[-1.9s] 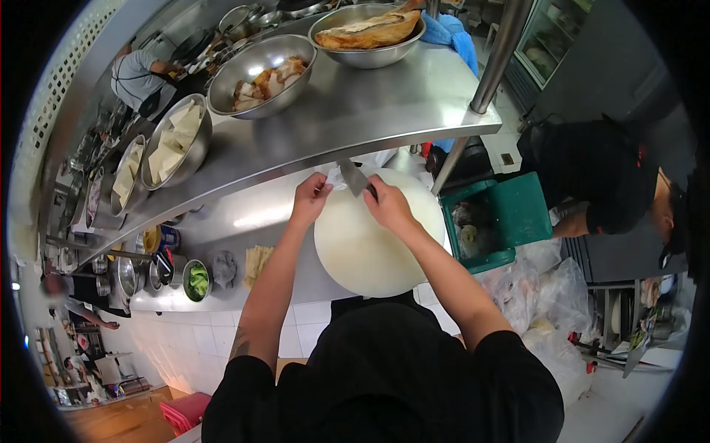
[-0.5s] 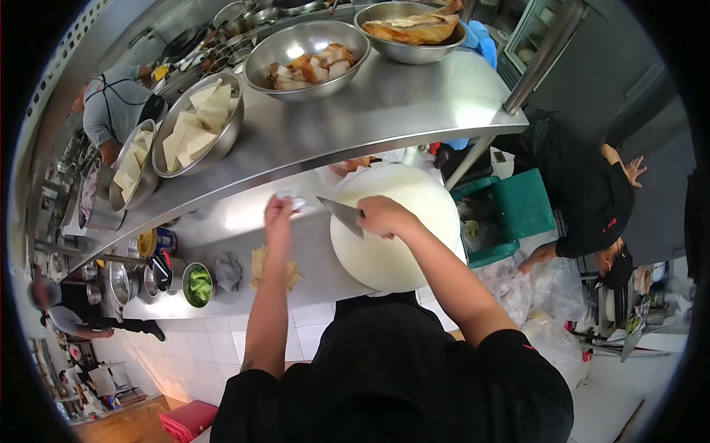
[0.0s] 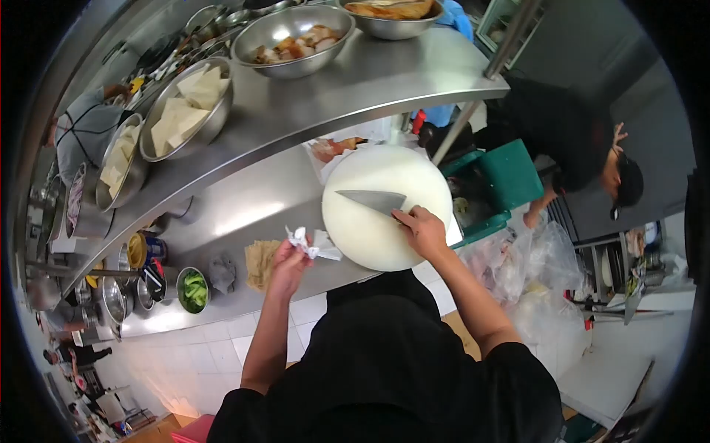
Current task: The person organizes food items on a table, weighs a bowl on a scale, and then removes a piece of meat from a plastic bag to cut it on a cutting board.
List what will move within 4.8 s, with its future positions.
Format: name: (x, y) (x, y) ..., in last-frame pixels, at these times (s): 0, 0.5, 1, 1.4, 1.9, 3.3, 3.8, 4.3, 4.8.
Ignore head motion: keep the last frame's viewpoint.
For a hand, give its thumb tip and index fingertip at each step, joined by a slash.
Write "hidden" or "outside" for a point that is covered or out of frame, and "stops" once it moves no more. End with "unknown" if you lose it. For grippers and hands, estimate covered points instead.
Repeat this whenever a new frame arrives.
crumpled white paper: (308, 245) (470, 192) hidden hidden hidden hidden hidden hidden hidden
left hand: (302, 245)/(304, 234) (404, 259)/(402, 245) (305, 359)/(294, 348) outside/(212, 441) (283, 435)/(287, 433) (185, 409)/(187, 409) (162, 405)/(165, 406) (116, 386)/(115, 386) (125, 383)/(126, 382)
right hand: (405, 229)/(400, 215) (475, 196)/(474, 183) (321, 327)/(307, 321) (262, 374)/(257, 372) (191, 374)/(191, 368) (110, 360)/(109, 357) (108, 344)/(107, 339) (100, 332)/(102, 326) (62, 312)/(63, 310)

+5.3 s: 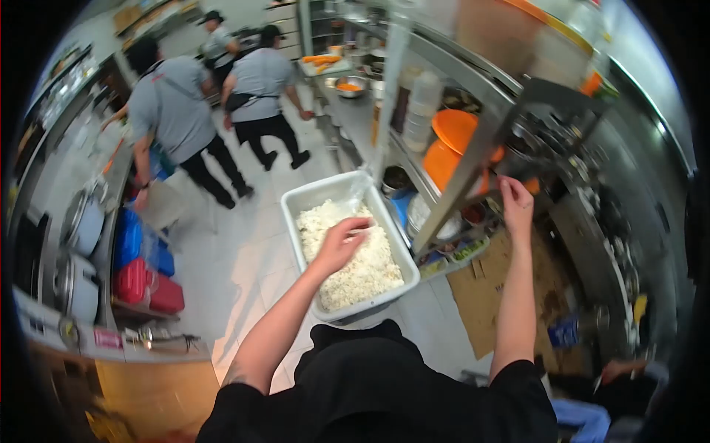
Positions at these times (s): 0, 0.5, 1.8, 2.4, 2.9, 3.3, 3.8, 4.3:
orange kitchen scale: (457, 153) (455, 154) (422, 153) (298, 262) (248, 326) (235, 373) outside outside
small steel bowl: (512, 440) (512, 440) (512, 440) (512, 440) (512, 440) (512, 440) (518, 425) outside
left hand: (363, 234)/(366, 222) (442, 167)/(425, 147) (383, 152)/(393, 149) (277, 272)/(296, 262) (234, 319)/(251, 318) (225, 359)/(241, 360) outside outside
right hand: (504, 182)/(499, 178) (476, 161)/(473, 163) (469, 158)/(464, 156) (380, 232)/(375, 234) (376, 382)/(377, 376) outside (527, 436)/(534, 435) outside

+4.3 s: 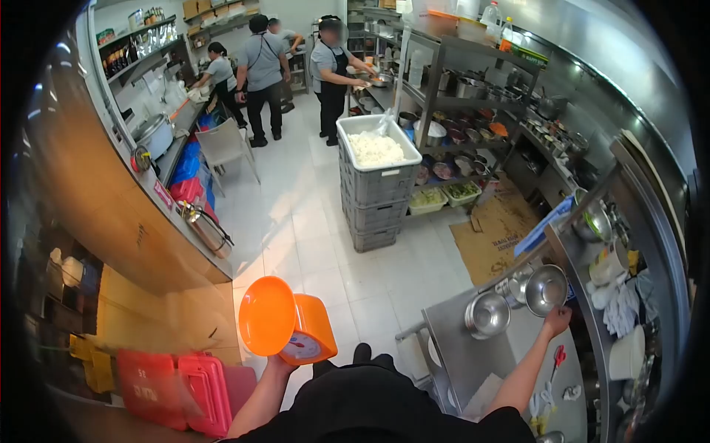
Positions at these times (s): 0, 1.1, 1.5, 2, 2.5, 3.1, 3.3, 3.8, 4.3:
orange kitchen scale: (291, 324) (428, 406) (466, 390) (476, 379) (482, 384) stops
small steel bowl: (546, 290) (511, 373) (518, 409) (512, 414) (457, 422) (487, 402) (501, 410) outside (506, 382)
grey-beige wiping cloth: (485, 396) (485, 396) (485, 396) (485, 396) (485, 396) (496, 411) (516, 439) outside outside
left hand: (271, 326)/(292, 323) (417, 403)/(427, 399) (442, 386)/(447, 384) (458, 390)/(457, 395) (440, 434)/(436, 414) (470, 427)/(471, 401) (482, 431)/(486, 396) outside (495, 382)/(494, 363)
right hand: (558, 307)/(559, 309) (516, 389)/(514, 392) (522, 426)/(520, 424) (518, 432)/(517, 429) (483, 431)/(481, 431) (494, 424)/(503, 412) (516, 442)/(520, 437) outside outside

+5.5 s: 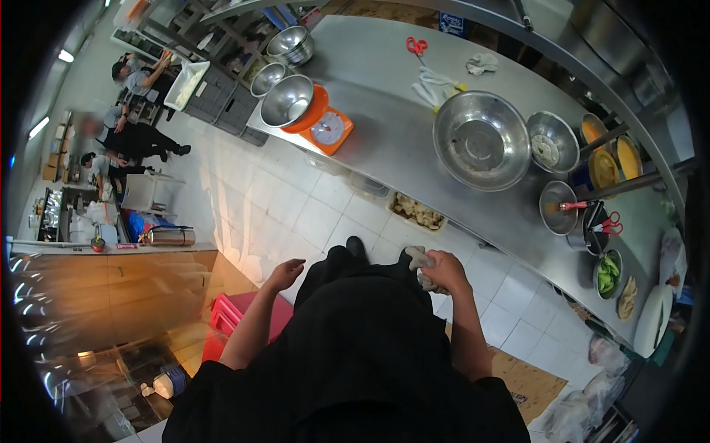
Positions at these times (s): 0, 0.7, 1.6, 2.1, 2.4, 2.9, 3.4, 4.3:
orange kitchen scale: (323, 124) (323, 124) (341, 138) (382, 200) (460, 276) (571, 357) (640, 331) (650, 277)
small steel bowl: (287, 101) (287, 101) (298, 116) (341, 174) (444, 253) (594, 338) (660, 312) (668, 267)
grey-beige wiping cloth: (424, 268) (381, 126) (387, 120) (387, 120) (387, 120) (387, 120) hidden hidden
left hand: (302, 266)/(303, 260) (286, 204)/(291, 200) (305, 126)/(314, 120) (343, 166)/(365, 168) (437, 232)/(451, 234) (582, 314)/(584, 313) (657, 300)/(656, 293) (633, 299)/(638, 288)
right hand: (424, 271)/(425, 257) (371, 134)/(381, 111) (316, 153)/(329, 122) (365, 221)/(388, 186) (431, 292)/(472, 265) (560, 358)/(591, 353) (634, 332)/(654, 327) (647, 287)/(661, 275)

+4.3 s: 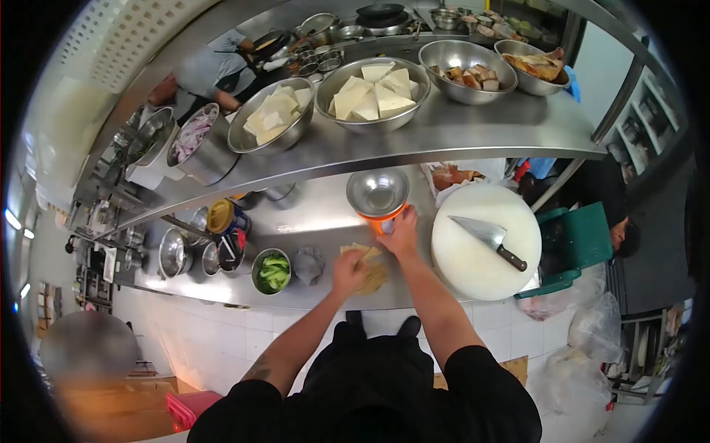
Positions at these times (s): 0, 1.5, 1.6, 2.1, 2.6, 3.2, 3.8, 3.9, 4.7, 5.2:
orange kitchen scale: (384, 220) (413, 214) stops
small steel bowl: (377, 189) (395, 176) stops
yellowish tan cloth: (367, 269) (308, 240) stops
left hand: (363, 263)/(361, 249) (399, 359)/(400, 339) (412, 375)/(413, 353) (504, 348)/(512, 340) (604, 411)/(604, 415) (584, 385)/(582, 380) unknown
right hand: (380, 235)/(398, 202) outside outside outside outside unknown

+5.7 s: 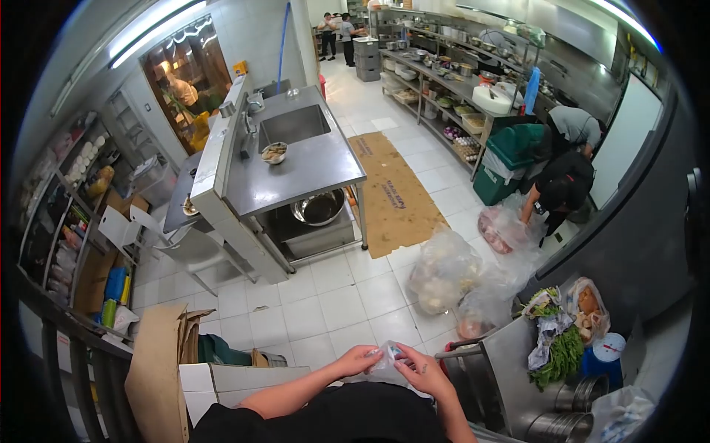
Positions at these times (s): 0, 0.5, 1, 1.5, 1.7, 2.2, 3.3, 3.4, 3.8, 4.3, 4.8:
clear plastic bag with blue print: (387, 364) (402, 318) (393, 293) (379, 236) (365, 217) (352, 171) (395, 122) (401, 118) (426, 97) (429, 95) (437, 85)
left hand: (383, 352)/(381, 363) (385, 298)/(398, 315) (372, 279)/(381, 286) (369, 218)/(380, 223) (355, 202)/(367, 207) (332, 168)/(344, 170) (372, 127)/(379, 129) (379, 119)/(385, 123) (408, 98)/(410, 100) (407, 92)/(406, 93) (429, 87)/(430, 91)
right hand: (398, 364)/(399, 346) (429, 326)/(429, 324) (420, 292)/(424, 281) (407, 254)/(415, 254) (400, 235)/(403, 241) (397, 178)/(398, 183) (424, 124)/(423, 128) (429, 123)/(428, 127) (450, 104)/(450, 104) (446, 102)/(446, 103) (442, 90)/(444, 89)

